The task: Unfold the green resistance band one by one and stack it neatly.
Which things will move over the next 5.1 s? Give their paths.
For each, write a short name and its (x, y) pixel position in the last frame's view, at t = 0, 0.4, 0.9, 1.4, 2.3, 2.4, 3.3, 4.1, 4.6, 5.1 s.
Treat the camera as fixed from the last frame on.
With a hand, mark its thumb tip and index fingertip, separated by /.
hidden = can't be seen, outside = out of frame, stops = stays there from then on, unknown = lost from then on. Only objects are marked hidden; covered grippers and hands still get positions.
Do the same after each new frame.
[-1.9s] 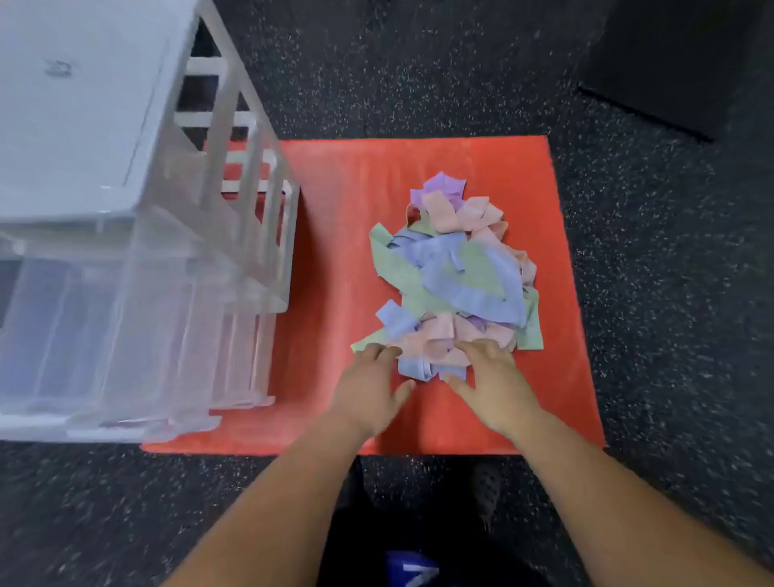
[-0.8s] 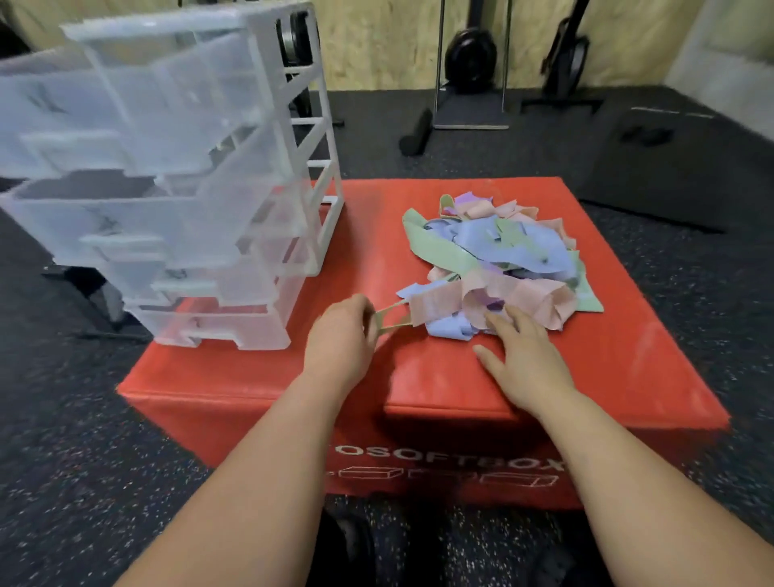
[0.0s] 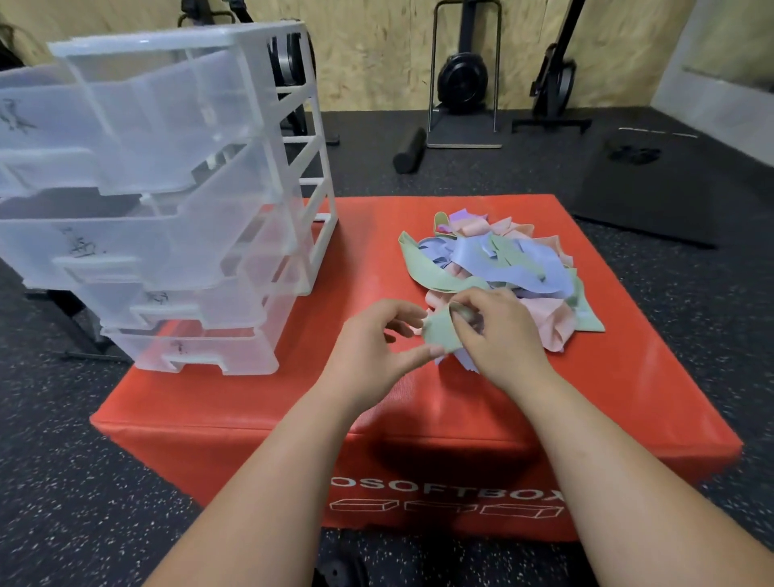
green resistance band: (441, 329) (439, 311) (398, 267) (419, 310) (508, 360) (505, 356) (465, 409) stops
green resistance band: (429, 271) (429, 271) (429, 271) (429, 271) (429, 271) (429, 271) (429, 271) (429, 271) (450, 268) (454, 300)
blue resistance band: (466, 359) (466, 359) (523, 313) (603, 378) stops
left hand: (441, 352)/(425, 326) (421, 304)/(425, 301) (356, 256)/(360, 256) (432, 316)/(411, 308) (438, 398)/(414, 394) (427, 393)/(408, 389) (369, 398)/(377, 365) (406, 352)/(401, 327) (413, 316)/(410, 297) (436, 312)/(433, 291)
right hand: (459, 317)/(449, 313) (452, 320)/(455, 311) (560, 292)/(566, 283) (439, 324)/(429, 286) (596, 328)/(592, 320) (595, 346)/(587, 344) (565, 418)/(572, 414) (501, 327)/(494, 301) (486, 264)/(480, 264) (476, 276)/(466, 275)

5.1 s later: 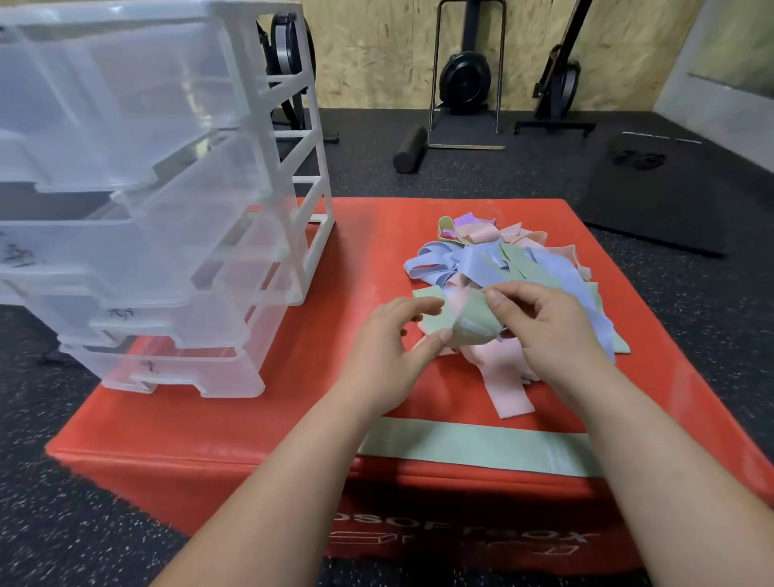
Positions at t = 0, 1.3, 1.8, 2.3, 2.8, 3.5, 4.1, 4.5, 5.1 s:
green resistance band: (462, 315) (515, 361) (485, 439) (485, 459) (482, 461) (482, 462) (501, 451) stops
green resistance band: (617, 339) (617, 339) (617, 339) (617, 339) (617, 339) (617, 339) (617, 339) (617, 339) (627, 287)
left hand: (445, 333)/(441, 308) (403, 352)/(408, 344) (381, 405)/(375, 391) (381, 418)/(375, 401) (366, 462)/(378, 401) (368, 459)/(377, 405) (429, 397)/(421, 361) (459, 369)/(451, 341) (463, 365)/(460, 346)
right hand: (492, 294)/(480, 292) (614, 344)/(610, 342) (598, 431)/(603, 434) (594, 459)/(608, 456) (602, 493)/(583, 430) (593, 492)/(579, 444) (627, 370)/(621, 355) (632, 356)/(631, 339) (665, 295)/(651, 298)

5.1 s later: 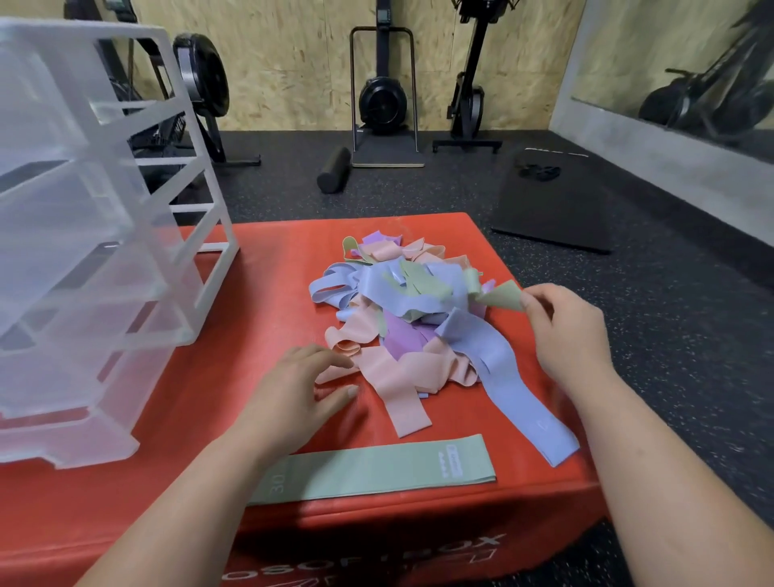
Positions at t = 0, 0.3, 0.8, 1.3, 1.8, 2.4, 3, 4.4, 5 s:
green resistance band: (498, 294) (456, 316) (427, 340) (418, 351) (404, 370) (393, 369) (407, 375) (365, 470) (372, 468)
left hand: (356, 389)/(353, 369) (378, 376)/(383, 364) (373, 375)/(378, 374) (375, 391)/(367, 392) (378, 359)/(389, 330) (367, 372)/(370, 361) (339, 378)/(333, 378) (247, 463)/(252, 441) (258, 512)/(273, 442)
right hand: (530, 298)/(520, 301) (455, 341)/(450, 345) (441, 371)/(434, 365) (443, 339)/(446, 314) (410, 356)/(388, 338) (431, 354)/(425, 349) (471, 347)/(464, 348) (465, 449)/(471, 435) (480, 499)/(460, 443)

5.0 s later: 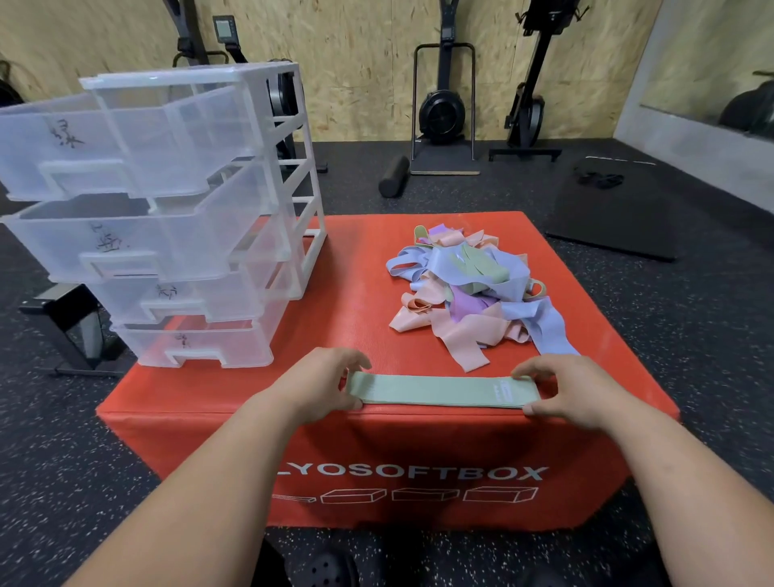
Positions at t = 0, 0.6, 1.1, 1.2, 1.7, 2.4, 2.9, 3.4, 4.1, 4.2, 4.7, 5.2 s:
green resistance band: (483, 264) (483, 264) (483, 264) (483, 264) (483, 264) (509, 302) (513, 289) (511, 296) (529, 261) (531, 254) (501, 310) (506, 268)
left hand: (360, 405)/(370, 362) (362, 403)/(368, 358) (401, 353)/(392, 326) (405, 343)/(397, 316) (415, 318)/(411, 303) (425, 312)/(422, 304) (436, 320)/(435, 309) (435, 322)/(439, 310) (446, 308)/(449, 296) (452, 304)/(455, 291) (485, 299)/(489, 298) (471, 309)/(473, 307)
right hand: (527, 419)/(512, 378) (533, 419)/(517, 379) (492, 331)/(490, 308) (486, 310)/(487, 286) (476, 280)/(483, 286) (530, 303)/(539, 317) (532, 291)/(530, 312) (507, 298)/(510, 276) (557, 235)/(559, 219) (555, 237)/(560, 215) (506, 299)/(495, 280) (548, 230)/(548, 223)

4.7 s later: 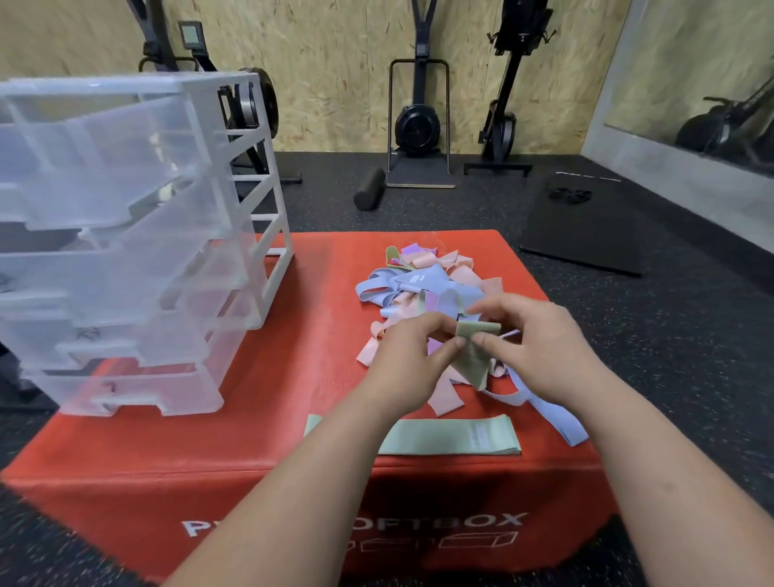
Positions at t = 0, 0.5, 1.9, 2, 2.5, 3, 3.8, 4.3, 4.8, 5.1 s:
green resistance band: (475, 349) (480, 303) (414, 428) (413, 432) (411, 436) (411, 438) (422, 436) stops
green resistance band: hidden hidden hidden hidden hidden hidden (491, 306) (499, 286) (494, 319) (491, 299)
left hand: (458, 338)/(462, 336) (443, 346)/(445, 345) (315, 408)/(316, 396) (313, 412)/(317, 399) (326, 448)/(332, 402) (321, 459)/(334, 403) (388, 388)/(382, 349) (397, 366)/(396, 336) (402, 375)/(401, 349) (423, 362)/(420, 333)
right hand: (480, 340)/(468, 320) (524, 268)/(523, 261) (502, 419)/(510, 405) (500, 424)/(508, 409) (499, 461)/(490, 412) (509, 467)/(490, 420) (467, 339)/(479, 311) (499, 305)/(509, 295) (515, 331)/(524, 323) (510, 297)/(520, 272)

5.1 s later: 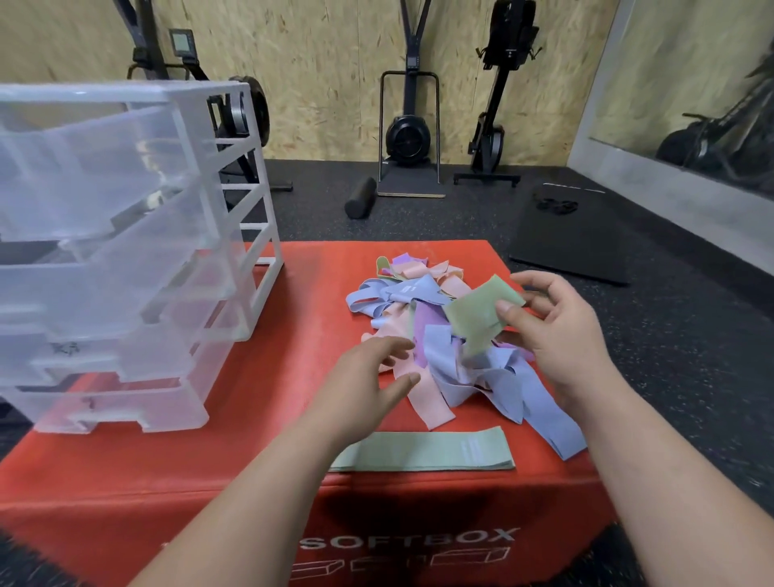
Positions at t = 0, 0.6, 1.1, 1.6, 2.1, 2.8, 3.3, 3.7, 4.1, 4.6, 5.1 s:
green resistance band: (483, 312) (465, 336) (446, 346) (412, 336) (419, 329) (420, 375) (404, 393) (404, 430) (404, 450) stops
left hand: (414, 376)/(412, 345) (438, 361)/(435, 363) (416, 347)/(419, 353) (412, 322)/(413, 304) (403, 365)/(390, 364) (343, 370)/(339, 363) (310, 389)/(300, 380) (305, 415)/(301, 407) (304, 419)/(307, 415) (321, 436)/(322, 405) (318, 478)/(331, 419)
right hand: (502, 310)/(511, 285) (480, 317)/(483, 295) (444, 361)/(443, 349) (423, 309)/(427, 306) (447, 294)/(443, 288) (501, 336)/(496, 348) (499, 380)/(499, 384) (499, 422)/(512, 419) (493, 434)/(499, 423) (486, 454)/(488, 417) (498, 480)/(477, 430)

